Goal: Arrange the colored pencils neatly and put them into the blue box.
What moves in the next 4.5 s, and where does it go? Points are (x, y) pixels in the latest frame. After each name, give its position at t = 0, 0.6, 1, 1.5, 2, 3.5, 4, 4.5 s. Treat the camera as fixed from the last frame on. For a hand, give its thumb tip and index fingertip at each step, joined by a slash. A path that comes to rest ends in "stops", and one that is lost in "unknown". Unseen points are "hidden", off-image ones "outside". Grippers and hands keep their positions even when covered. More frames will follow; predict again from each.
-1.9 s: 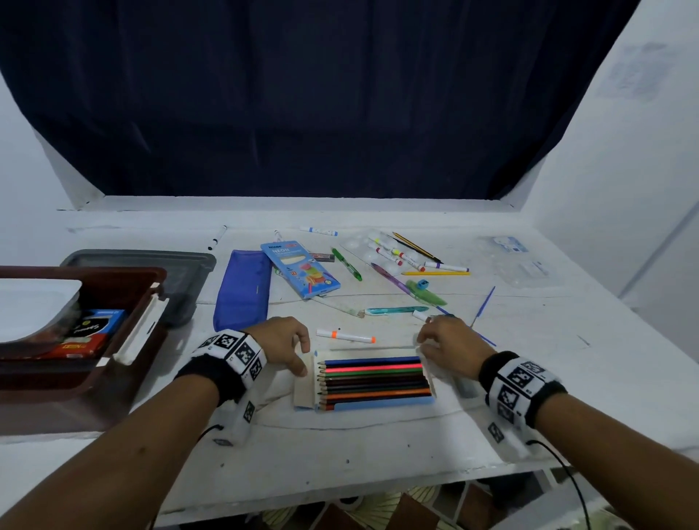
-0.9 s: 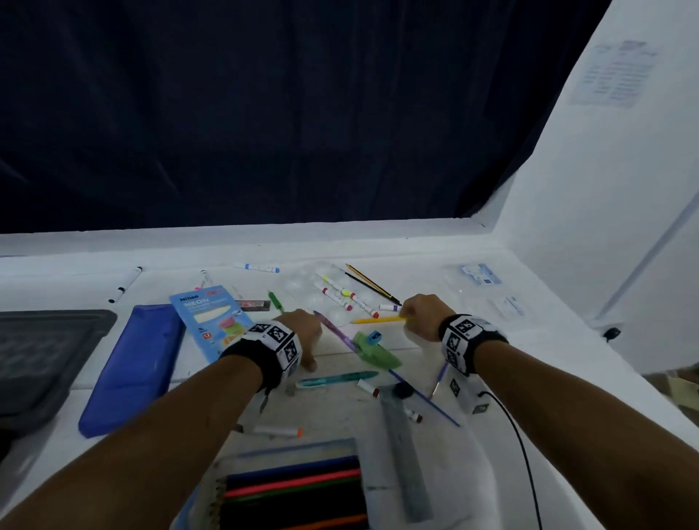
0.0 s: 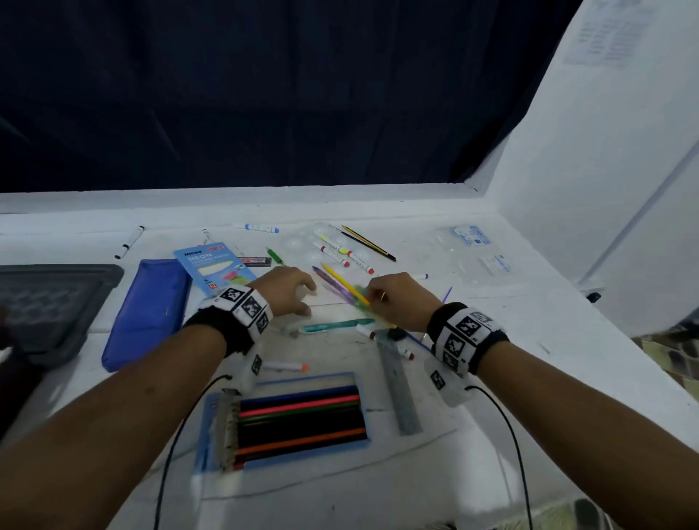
yellow colored pencil: (347, 285) (278, 370) (281, 393) (277, 393) (274, 395) (282, 383) (355, 397) (366, 410)
blue tray of colored pencils: (293, 423) (293, 423) (293, 423) (293, 423) (293, 423) (298, 407) (360, 417) (371, 426)
blue colored pencil box: (216, 272) (216, 272) (216, 272) (216, 272) (216, 272) (201, 323) (204, 418) (227, 432)
left hand: (312, 312)/(313, 287) (245, 396)/(244, 382) (226, 399)/(221, 382) (226, 403)/(221, 381) (228, 391)/(222, 375) (190, 350)/(199, 332) (256, 457)/(267, 433) (275, 460)/(273, 410)
right hand: (373, 301)/(372, 307) (310, 373)/(306, 373) (315, 381)/(312, 384) (314, 386)/(313, 391) (301, 387)/(302, 386) (309, 444)/(302, 383) (366, 469)/(368, 413) (377, 480)/(378, 422)

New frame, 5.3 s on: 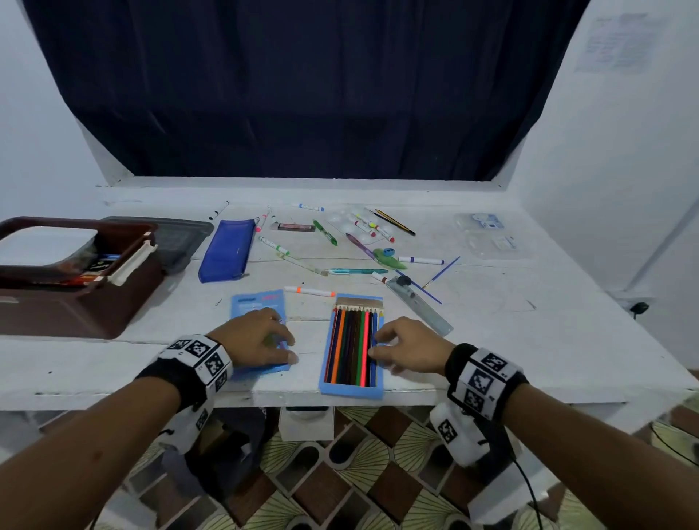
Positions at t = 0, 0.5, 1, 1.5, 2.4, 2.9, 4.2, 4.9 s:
yellow colored pencil: (369, 341) (370, 359) hidden hidden hidden hidden hidden hidden
blue tray of colored pencils: (353, 346) (347, 348) (326, 347) (332, 335) (333, 334) (351, 336) (367, 330) (368, 332)
blue colored pencil box: (260, 331) (271, 323) (266, 322) (251, 313) (262, 315) (255, 340) (265, 335) (268, 336)
left hand: (297, 360)/(292, 350) (277, 346)/(284, 326) (268, 351)/(268, 323) (290, 346)/(278, 343) (287, 323)/(281, 326) (281, 341)/(249, 334) (297, 364)/(307, 307) (298, 362)/(299, 309)
right hand: (369, 348)/(377, 343) (383, 324)/(368, 324) (351, 357)/(323, 333) (349, 355)/(347, 332) (359, 356)/(369, 331) (365, 363)/(356, 321) (376, 355)/(380, 316) (376, 358)/(381, 321)

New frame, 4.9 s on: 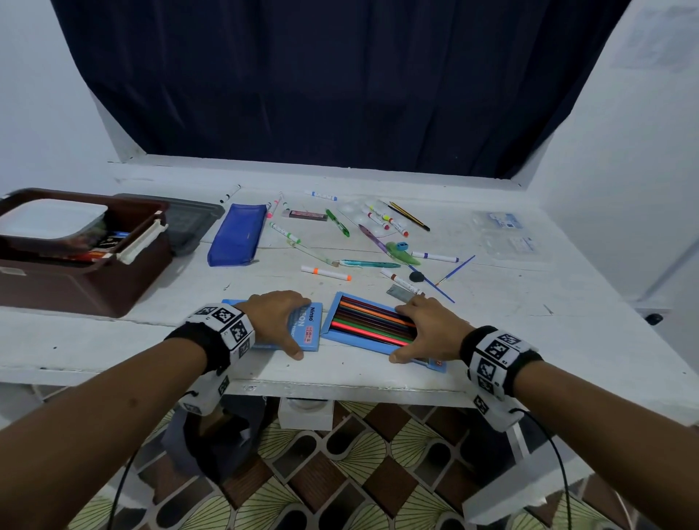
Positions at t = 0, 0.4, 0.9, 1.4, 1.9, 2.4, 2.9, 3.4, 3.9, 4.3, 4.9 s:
blue tray of colored pencils: (378, 328) (379, 329) (370, 335) (366, 337) (374, 334) hidden hidden hidden hidden hidden hidden
blue colored pencil box: (275, 325) (276, 325) (280, 323) (294, 326) (308, 329) (342, 328) (342, 326) (341, 326) (351, 328) (333, 328) (337, 326)
left hand: (305, 354)/(308, 299) (308, 355)/(309, 299) (314, 352)/(314, 297) (327, 359)/(329, 310) (347, 359)/(343, 311) (370, 360)/(363, 318) (372, 361)/(364, 320) (371, 361)/(366, 317) (350, 332)/(330, 295) (292, 324)/(274, 319) (299, 322)/(281, 316)
right hand: (385, 355)/(391, 317) (385, 355)/(393, 317) (378, 365)/(382, 321) (366, 362)/(369, 323) (401, 360)/(396, 333) (389, 356)/(382, 329) (385, 357)/(384, 323) (385, 356)/(385, 334) (409, 323)/(408, 325) (391, 328)/(399, 334) (394, 332)/(403, 333)

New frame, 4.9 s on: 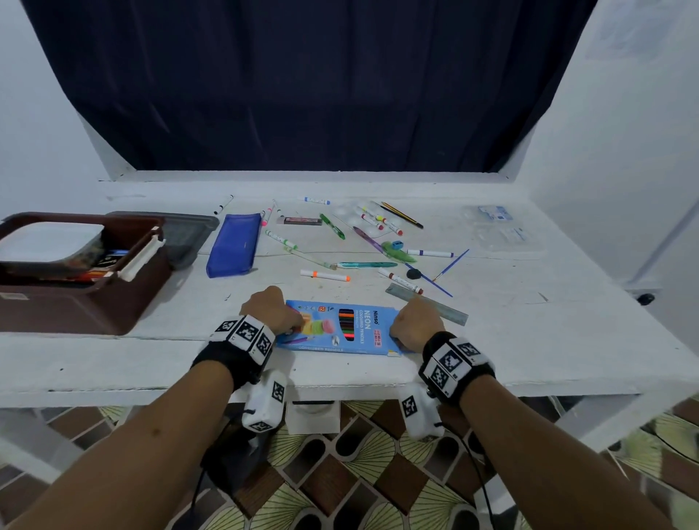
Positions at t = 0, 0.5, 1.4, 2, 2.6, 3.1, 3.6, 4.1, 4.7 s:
blue colored pencil box: (340, 328) (350, 330) (383, 283) (377, 295) (358, 307) (360, 307) (370, 318) (363, 325) (361, 326)
left hand: (301, 326)/(284, 322) (311, 328)/(291, 328) (383, 329)/(366, 256) (383, 334)/(372, 279) (390, 338)/(369, 288) (390, 340)/(372, 286) (385, 354)/(364, 294) (333, 334)/(307, 318) (330, 334)/(307, 313)
right hand: (395, 329)/(404, 330) (403, 325)/(413, 328) (405, 269)/(405, 273) (404, 283)/(413, 281) (410, 293)/(414, 290) (407, 298)/(398, 302) (410, 315)/(419, 316) (412, 318)/(418, 319) (403, 313)/(410, 298)

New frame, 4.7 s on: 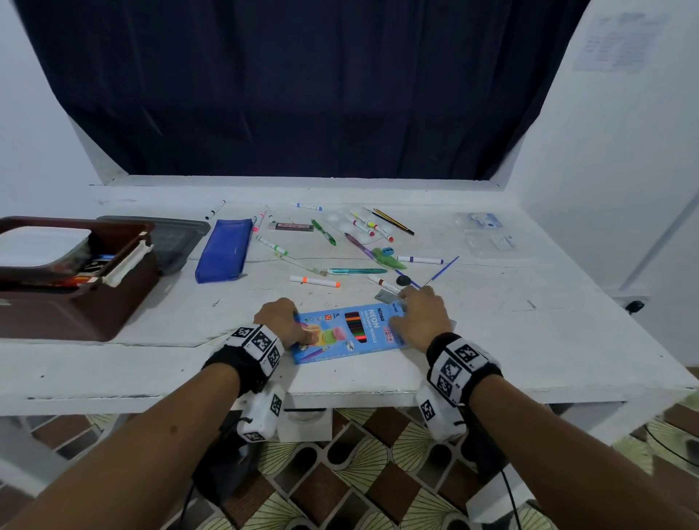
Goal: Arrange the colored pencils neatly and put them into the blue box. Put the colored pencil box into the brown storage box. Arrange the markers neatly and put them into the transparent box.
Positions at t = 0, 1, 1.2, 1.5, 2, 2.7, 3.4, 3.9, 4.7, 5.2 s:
blue colored pencil box: (349, 332) (324, 303) (257, 247) (108, 181) outside outside hidden hidden hidden hidden
left hand: (318, 340)/(295, 319) (248, 316)/(247, 321) (152, 268)/(153, 274) outside outside outside outside outside (253, 209)/(253, 213) (337, 247)/(338, 247)
right hand: (392, 320)/(399, 304) (341, 295)/(336, 293) (281, 238)/(273, 238) (132, 171)/(123, 158) outside outside (6, 273)/outside (13, 239)/(6, 242) (330, 227)/(324, 230) (416, 252)/(425, 241)

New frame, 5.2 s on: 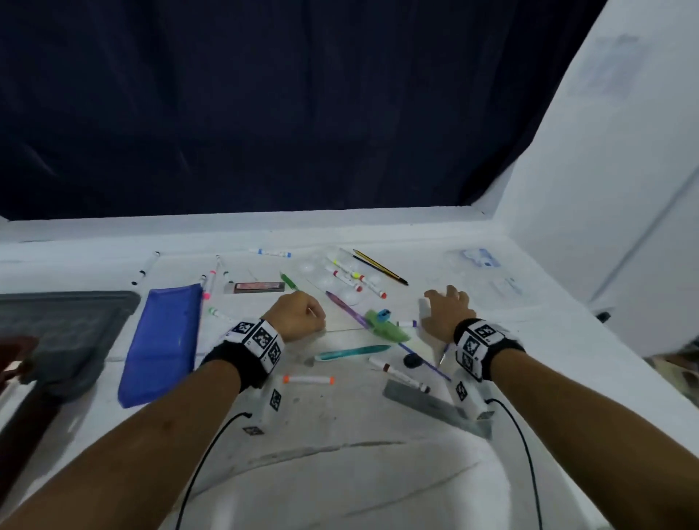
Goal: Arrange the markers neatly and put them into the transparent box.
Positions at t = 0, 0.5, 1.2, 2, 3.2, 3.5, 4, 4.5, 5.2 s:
transparent plastic marker case: (488, 273) (470, 278) (450, 248) (336, 421) (342, 424) (342, 424) (342, 424) (335, 432) (281, 452)
white marker with purple cap: (408, 323) (408, 323) (408, 323) (408, 323) (408, 323) (399, 315) (396, 313) (356, 393) (286, 437)
left hand: (324, 324)/(325, 322) (376, 296)/(378, 294) (373, 286)/(376, 280) (280, 380)/(284, 383) (300, 374)/(300, 386) (300, 382)/(300, 385) (304, 381)/(302, 382) (283, 397)/(278, 394) (271, 409)/(264, 417)
right hand: (421, 318)/(428, 299) (444, 296)/(448, 281) (491, 208)/(477, 218) (388, 356)/(380, 371) (443, 359)/(453, 361) (425, 321)/(423, 319) (409, 318)/(415, 313) (353, 384)/(338, 346) (279, 450)/(289, 420)

